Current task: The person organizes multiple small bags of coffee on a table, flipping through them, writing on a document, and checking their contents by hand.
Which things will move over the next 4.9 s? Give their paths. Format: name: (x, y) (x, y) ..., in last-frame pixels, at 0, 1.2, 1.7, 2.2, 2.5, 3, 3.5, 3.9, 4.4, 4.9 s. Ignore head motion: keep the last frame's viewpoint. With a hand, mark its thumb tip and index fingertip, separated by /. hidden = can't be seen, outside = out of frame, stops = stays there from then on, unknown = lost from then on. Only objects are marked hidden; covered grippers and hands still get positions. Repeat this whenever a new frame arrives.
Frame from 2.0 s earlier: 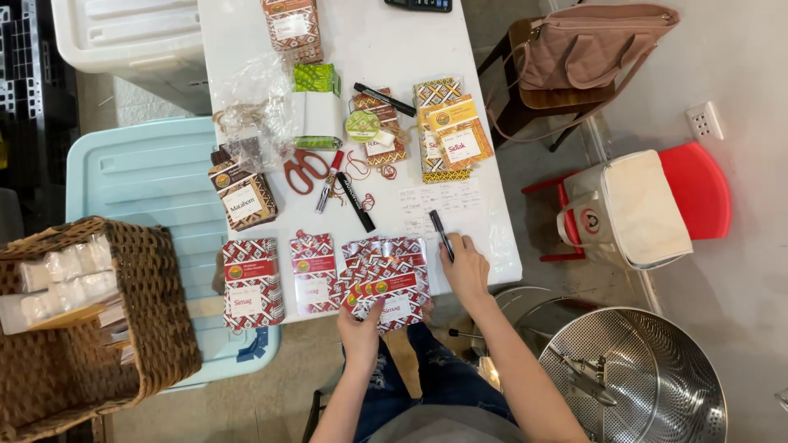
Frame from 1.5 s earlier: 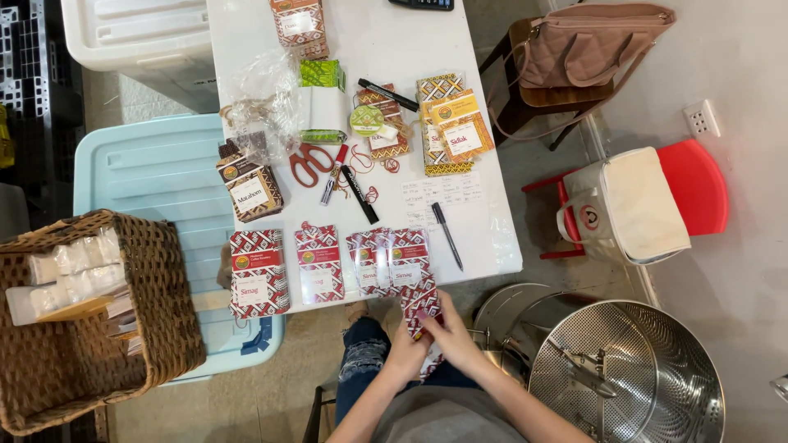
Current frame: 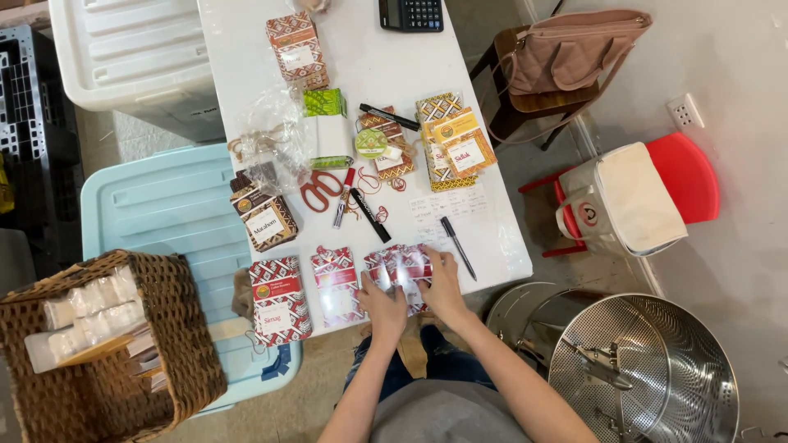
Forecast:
stack of red patterned Sinag packets: (401, 276) (392, 284) (390, 285) (388, 275) (380, 288) (358, 289) (330, 230) (330, 222) (339, 233) (339, 236)
left hand: (400, 291)/(362, 275) (406, 297)/(389, 270) (393, 289)/(386, 275) (388, 287)/(385, 277) (385, 290)/(368, 272) (356, 298)/(346, 280) (342, 247)/(349, 232) (346, 235)/(350, 233) (346, 240)/(354, 242) (348, 245)/(354, 247)
right hand: (420, 283)/(423, 249) (404, 275)/(391, 273) (392, 268)/(385, 267) (383, 262)/(390, 262) (375, 235)/(380, 220) (360, 209)/(356, 210) (357, 228)/(357, 226) (362, 244)/(360, 226) (373, 222)/(375, 218) (380, 221)/(386, 205)

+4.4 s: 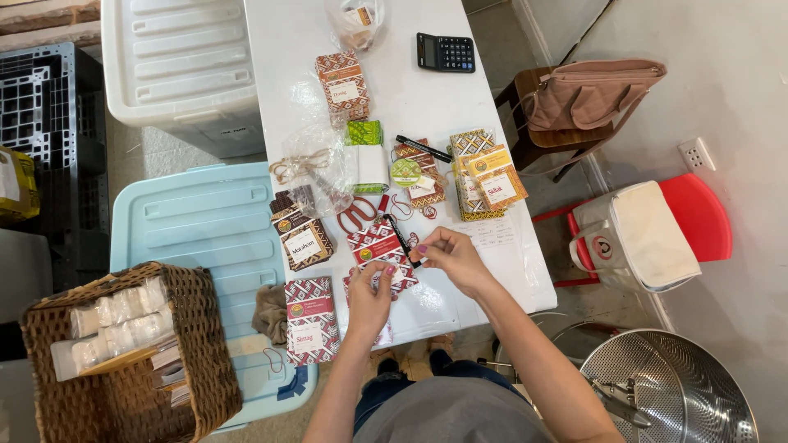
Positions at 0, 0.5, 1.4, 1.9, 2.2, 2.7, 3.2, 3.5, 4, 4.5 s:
stack of red patterned Sinag packets: (382, 258) (383, 261) (380, 260) (383, 276) (395, 265) (355, 287) (414, 297) (410, 290) (416, 298) (426, 303)
thin rubber band: (404, 260) (408, 262) (405, 266) (414, 268) (410, 275) (421, 281) (442, 262) (427, 270) hidden hidden
left hand: (389, 266)/(395, 268) (392, 271)/(396, 273) (396, 273)/(401, 277) (397, 293)/(399, 294) (422, 283)/(415, 277) (366, 297)/(367, 294) (430, 307)/(429, 305) (423, 305)/(422, 301) (417, 308)/(409, 285) (409, 314)/(411, 300)
right hand: (416, 249)/(417, 246) (423, 249)/(429, 235) (419, 289)/(412, 265) (425, 249)/(428, 240) (415, 275)/(413, 263) (482, 253)/(480, 238) (453, 254)/(468, 248) (437, 276)/(445, 251) (433, 292)/(440, 252) (427, 314)/(426, 262)

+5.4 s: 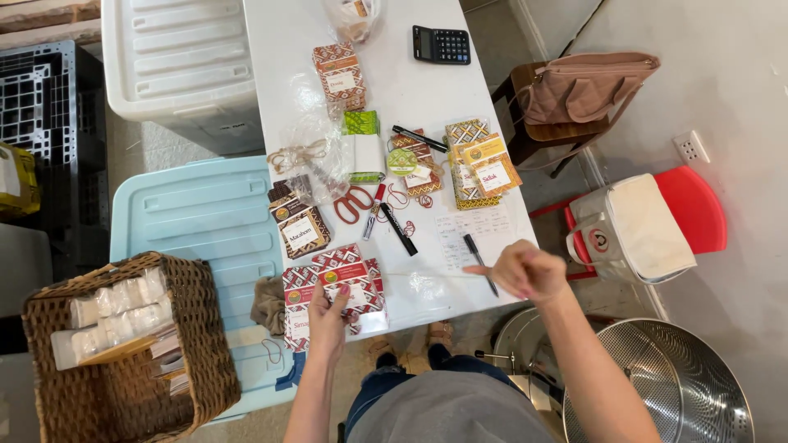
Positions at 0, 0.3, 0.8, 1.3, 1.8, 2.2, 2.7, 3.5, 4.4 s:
stack of red patterned Sinag packets: (345, 282) (375, 281) (424, 303) (350, 276) (401, 287) (409, 308) (401, 298) (414, 277) (414, 277)
stack of red patterned Sinag packets: (362, 279) (362, 279) (362, 279) (362, 279) (362, 279) (362, 279) (362, 279) (356, 286) (337, 347)
thin rubber band: (425, 274) (421, 280) (416, 289) (410, 298) hidden hidden hidden hidden hidden
left hand: (345, 285)/(334, 275) (377, 289)/(367, 270) (402, 305)/(412, 288) (351, 278)/(337, 272) (399, 293)/(396, 277) (400, 313)/(403, 285) (401, 301)/(392, 292) (374, 311)/(339, 294) (342, 341)/(351, 331)
right hand: (522, 251)/(528, 282) (470, 244)/(497, 194) (416, 305)/(393, 256) (444, 304)/(464, 320) (446, 260)/(426, 222) (410, 321)/(389, 292) (421, 266)/(437, 248) (392, 296)/(385, 287) (347, 269)/(353, 255)

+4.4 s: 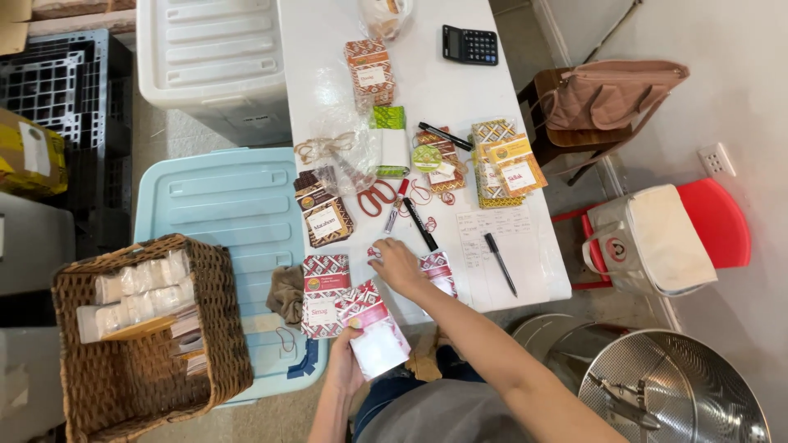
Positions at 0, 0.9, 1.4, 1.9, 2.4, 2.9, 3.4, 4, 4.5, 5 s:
stack of red patterned Sinag packets: (373, 330) (414, 301) (441, 305) (453, 304) (454, 300) (455, 305) (473, 319) (470, 327) (499, 341) (531, 363)
left hand: (362, 332)/(370, 323) (389, 293)/(417, 277) (417, 308)/(421, 291) (416, 303)/(416, 288) (417, 306)/(417, 291) (413, 312)/(416, 301) (412, 311)/(417, 307) (412, 313)/(414, 297) (417, 318)/(425, 297) (430, 325)/(434, 302)
right hand: (369, 262)/(374, 249) (429, 283)/(424, 277) (438, 286)/(427, 278) (450, 298)/(454, 267) (448, 302)/(449, 259) (453, 314)/(459, 273) (512, 308)/(459, 323) (484, 320)/(464, 309) (490, 313)/(477, 280) (498, 310)/(485, 271)

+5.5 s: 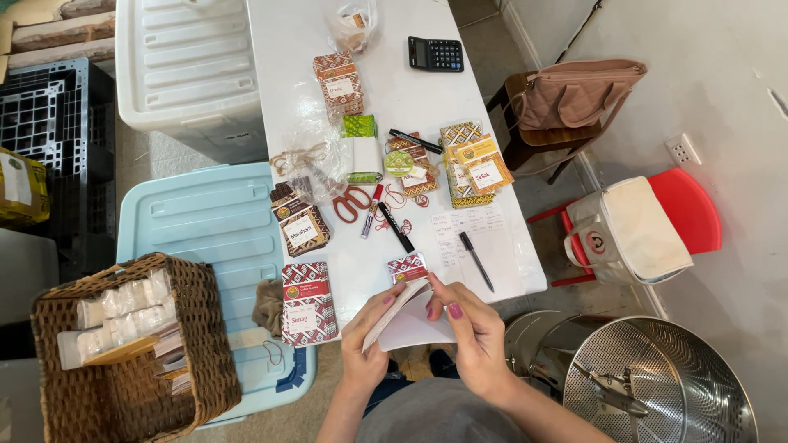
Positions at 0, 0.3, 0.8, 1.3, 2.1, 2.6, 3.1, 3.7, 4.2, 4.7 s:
right hand: (451, 305)/(431, 277) (456, 311)/(434, 331) (446, 313)/(432, 279) (449, 308)/(437, 270) (450, 300)/(435, 275) (444, 304)/(424, 277) (448, 305)/(422, 277) (452, 308)/(430, 284) (449, 309)/(420, 284) (454, 312)/(430, 315)

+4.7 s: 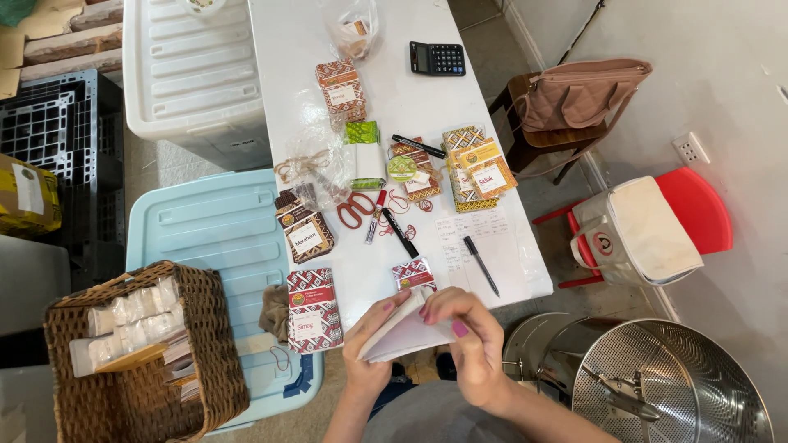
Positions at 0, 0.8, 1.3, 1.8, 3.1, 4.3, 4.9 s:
stack of red patterned Sinag packets: (405, 326) (403, 327) (401, 330) (401, 330) (403, 332) (405, 299) (411, 311)
left hand: (405, 340)/(394, 304) (392, 332)/(391, 300) (399, 334)/(394, 304) (396, 335)/(393, 303) (395, 342)/(396, 304) (403, 312)/(402, 298) (390, 313)/(403, 310)
right hand: (457, 322)/(433, 325) (450, 330)/(420, 324) (451, 331)/(425, 304) (448, 330)/(420, 328) (450, 327)/(426, 319) (425, 295)/(425, 281) (421, 285)/(424, 273)

